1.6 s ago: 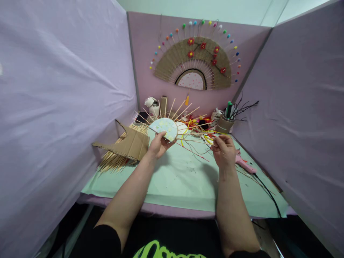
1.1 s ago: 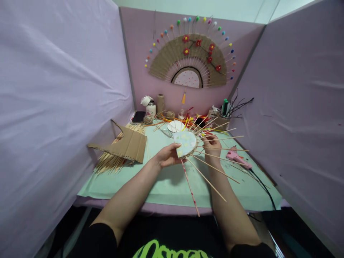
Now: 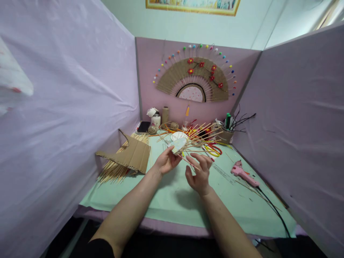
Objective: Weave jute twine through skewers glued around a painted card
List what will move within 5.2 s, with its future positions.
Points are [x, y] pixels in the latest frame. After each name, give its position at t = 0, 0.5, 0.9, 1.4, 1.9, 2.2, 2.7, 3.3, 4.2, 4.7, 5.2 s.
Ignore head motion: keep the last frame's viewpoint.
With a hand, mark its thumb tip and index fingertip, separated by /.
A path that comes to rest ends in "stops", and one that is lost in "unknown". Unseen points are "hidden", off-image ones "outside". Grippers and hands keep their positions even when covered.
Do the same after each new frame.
painted semicircular card with skewers: [180, 145] [181, 146] [181, 146] [181, 146] [182, 146] [184, 151] [187, 154] [192, 151] [173, 139] stops
jute twine strand: hidden hidden hidden hidden hidden hidden hidden hidden [201, 147] [203, 131] [203, 129]
left hand: [174, 146]/[180, 143] [177, 148]/[182, 144] [177, 148]/[182, 144] [178, 149]/[182, 144] [177, 149]/[182, 146] [178, 151]/[184, 151] [185, 157]/[185, 149] [184, 162]/[189, 146] [167, 143]/[167, 138] stops
right hand: [189, 166]/[188, 157] [185, 166]/[182, 155] [187, 165]/[183, 155] [187, 164]/[183, 156] [194, 160]/[200, 152] [192, 158]/[199, 149] [197, 154]/[198, 149] [199, 153]/[198, 148] [218, 148]/[220, 146] [216, 125]/[216, 121] [216, 124]/[213, 122]

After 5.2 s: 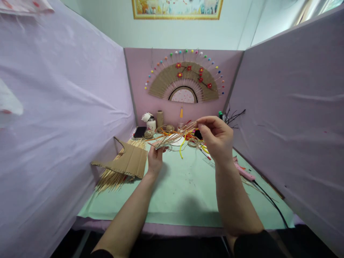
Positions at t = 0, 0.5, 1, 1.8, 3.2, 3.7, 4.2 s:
painted semicircular card with skewers: [166, 142] [160, 142] [166, 144] [171, 147] stops
jute twine strand: [189, 130] [186, 140] [184, 148] [197, 172] [198, 170] stops
left hand: [163, 145]/[163, 142] [158, 144]/[159, 142] [164, 147]/[165, 144] [168, 152]/[167, 145] unknown
right hand: [200, 125]/[198, 123] [192, 140]/[189, 139] [186, 149]/[184, 148] [170, 162]/[166, 151] stops

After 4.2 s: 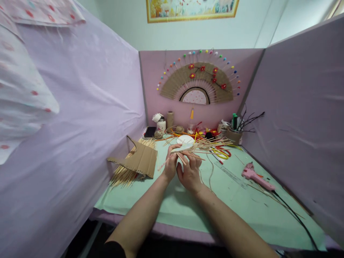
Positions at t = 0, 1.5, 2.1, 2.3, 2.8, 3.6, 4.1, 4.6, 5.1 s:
painted semicircular card with skewers: [183, 148] [174, 147] [173, 146] [170, 145] [169, 146] [171, 146] [169, 146] stops
jute twine strand: [211, 171] [208, 161] [208, 161] [195, 153] [203, 144] [195, 152] [194, 154] [202, 155] [207, 153]
left hand: [175, 151]/[178, 147] [171, 145]/[171, 145] [172, 147]/[169, 144] [169, 144]/[165, 143] [171, 147]/[165, 143] [166, 143]/[169, 143] [159, 141]/[165, 142] [156, 140]/[161, 142] [160, 141]/[163, 141]
right hand: [180, 164]/[178, 153] [190, 152]/[189, 154] [190, 151]/[189, 154] [193, 151]/[192, 151] [218, 146]/[215, 139] [196, 151]/[197, 155] [195, 153]/[196, 157] [206, 150]/[209, 155] [215, 144]/[214, 147]

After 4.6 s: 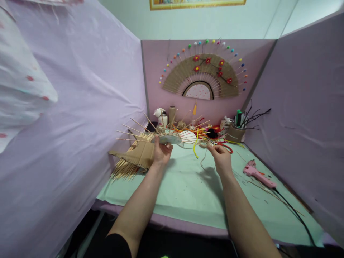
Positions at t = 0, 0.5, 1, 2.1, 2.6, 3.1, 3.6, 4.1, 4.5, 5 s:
painted semicircular card with skewers: [167, 139] [169, 139] [170, 140] [171, 140] [176, 141] [172, 137] [168, 140] [165, 139] [164, 135] [168, 138]
jute twine strand: [204, 150] [210, 148] [211, 135] [195, 153] [191, 160] [191, 154] [213, 156] [213, 155] [206, 154] [182, 159]
left hand: [157, 135]/[163, 136] [162, 136]/[165, 136] [166, 137]/[167, 136] [159, 135]/[166, 137] [171, 141]/[171, 142] [169, 137]/[168, 135] [164, 135]/[164, 133] [162, 135]/[162, 133] [162, 134]/[160, 132] [163, 136]/[166, 131]
right hand: [208, 145]/[211, 151] [218, 140]/[218, 142] [217, 126]/[215, 131] [196, 153]/[196, 156] [186, 155]/[188, 150] [189, 156]/[186, 158] [225, 149]/[220, 150] [220, 147]/[217, 149] [205, 154]/[203, 155] [182, 165]/[182, 171]

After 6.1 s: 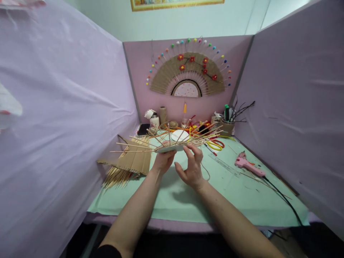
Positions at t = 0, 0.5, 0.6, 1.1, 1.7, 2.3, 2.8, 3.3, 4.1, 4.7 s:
painted semicircular card with skewers: [170, 147] [174, 148] [174, 148] [172, 147] [161, 142] [159, 140] [155, 139] [162, 140] [158, 139] [162, 140]
jute twine strand: [206, 171] [206, 171] [206, 171] [206, 171] [186, 155] [191, 149] [188, 150] [204, 151] [182, 155] [190, 155]
left hand: [176, 151]/[172, 145] [180, 154]/[174, 149] [179, 153]/[174, 147] [177, 151]/[173, 143] [164, 143]/[159, 136] [160, 142]/[156, 137] [158, 141]/[152, 135] [165, 143]/[159, 135] [162, 142]/[156, 134] [162, 141]/[160, 135]
right hand: [177, 162]/[184, 146] [179, 160]/[184, 147] [180, 160]/[186, 147] [183, 159]/[188, 145] [182, 156]/[187, 151] [192, 148]/[192, 151] [192, 153]/[191, 154] [214, 141]/[215, 140] [183, 159]/[183, 162] [174, 164]/[175, 154]

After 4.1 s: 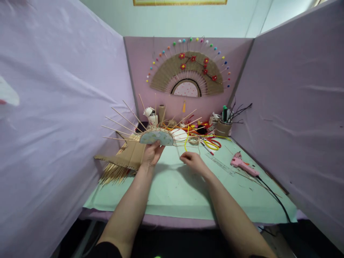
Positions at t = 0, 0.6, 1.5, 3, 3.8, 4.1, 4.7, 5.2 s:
painted semicircular card with skewers: [157, 137] [161, 138] [164, 141] [163, 139] [153, 137] [153, 136] [150, 136] [162, 139]
jute twine strand: [180, 153] [187, 153] [188, 149] [189, 153] [182, 158] [196, 154] [200, 151] [173, 166]
left hand: [161, 140]/[155, 132] [160, 138]/[159, 133] [167, 144]/[172, 142] [166, 142]/[170, 138] [158, 139]/[162, 134] [160, 139]/[161, 133] [158, 137]/[158, 132] [166, 141]/[169, 136]
right hand: [181, 158]/[181, 160] [172, 162]/[173, 152] [187, 155]/[184, 147] [179, 158]/[176, 150] [186, 172]/[179, 173] [210, 154]/[201, 154] [205, 148]/[204, 153] [171, 182]/[173, 187]

